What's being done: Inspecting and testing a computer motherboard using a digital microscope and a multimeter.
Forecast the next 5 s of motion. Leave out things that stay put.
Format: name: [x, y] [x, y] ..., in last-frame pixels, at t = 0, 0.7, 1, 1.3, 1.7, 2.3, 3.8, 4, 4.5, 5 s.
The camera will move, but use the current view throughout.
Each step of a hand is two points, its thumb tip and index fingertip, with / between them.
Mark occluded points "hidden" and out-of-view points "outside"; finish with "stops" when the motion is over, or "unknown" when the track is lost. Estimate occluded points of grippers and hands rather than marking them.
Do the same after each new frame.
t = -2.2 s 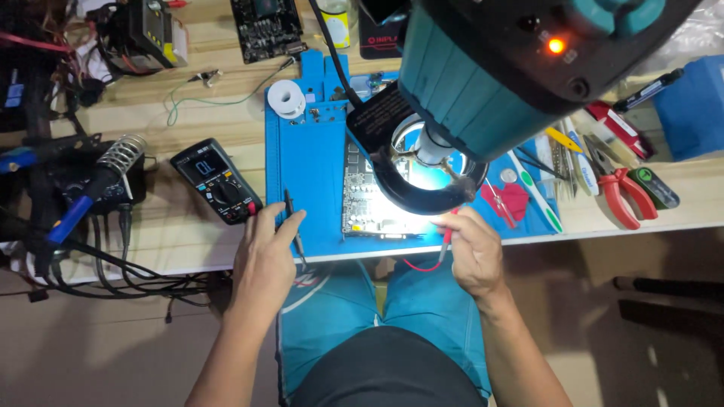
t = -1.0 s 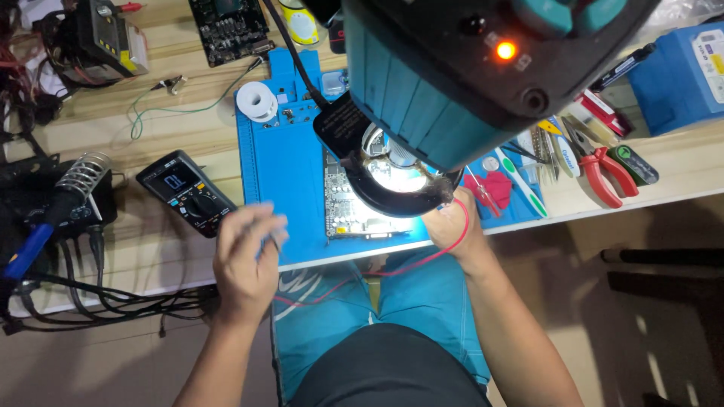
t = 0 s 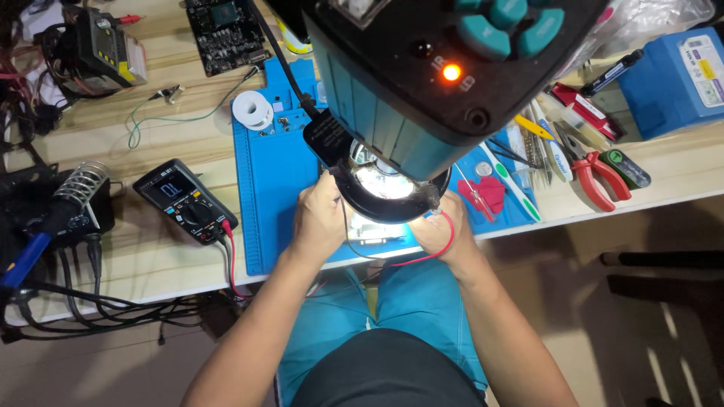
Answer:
left hand: [347, 189]/[357, 185] [343, 189]/[351, 195] [347, 187]/[352, 197] [348, 187]/[350, 199] [350, 187]/[357, 191] [348, 196]/[357, 185] stops

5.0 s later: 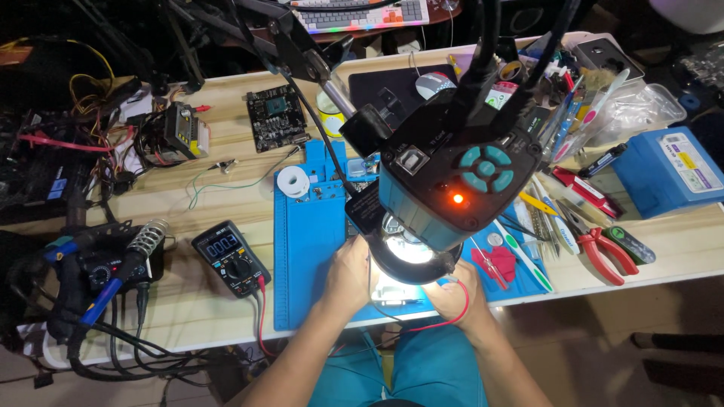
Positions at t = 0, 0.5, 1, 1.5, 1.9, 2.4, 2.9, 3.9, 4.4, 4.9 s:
red multimeter probe: [443, 280] [445, 281] [446, 282] [450, 283] hidden hidden hidden [446, 285] [422, 289] [408, 304]
left hand: [374, 255]/[378, 243] [375, 259]/[377, 242] [379, 256]/[384, 242] [377, 251]/[385, 236] [379, 251]/[387, 233] [378, 249]/[386, 232] [379, 249]/[387, 234] [376, 259]/[383, 237] [369, 255]/[365, 238] [353, 269]/[355, 259]
right hand: [416, 276]/[419, 270] [418, 277]/[420, 271] [416, 276]/[420, 268] [413, 281]/[417, 268] [413, 282]/[417, 267] [416, 280]/[417, 264] [418, 281]/[418, 264] [424, 284]/[419, 265] [414, 300]/[415, 290] [400, 312]/[399, 289]

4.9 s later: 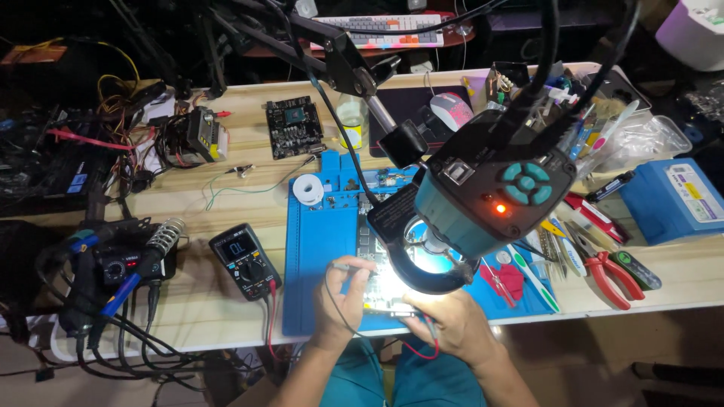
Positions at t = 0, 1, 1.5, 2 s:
black multimeter probe: [354, 268] [353, 264] [360, 269] [366, 283]
left hand: [364, 276]/[366, 266] [363, 270]/[361, 259] [372, 274]/[371, 266] [379, 285]/[377, 273]

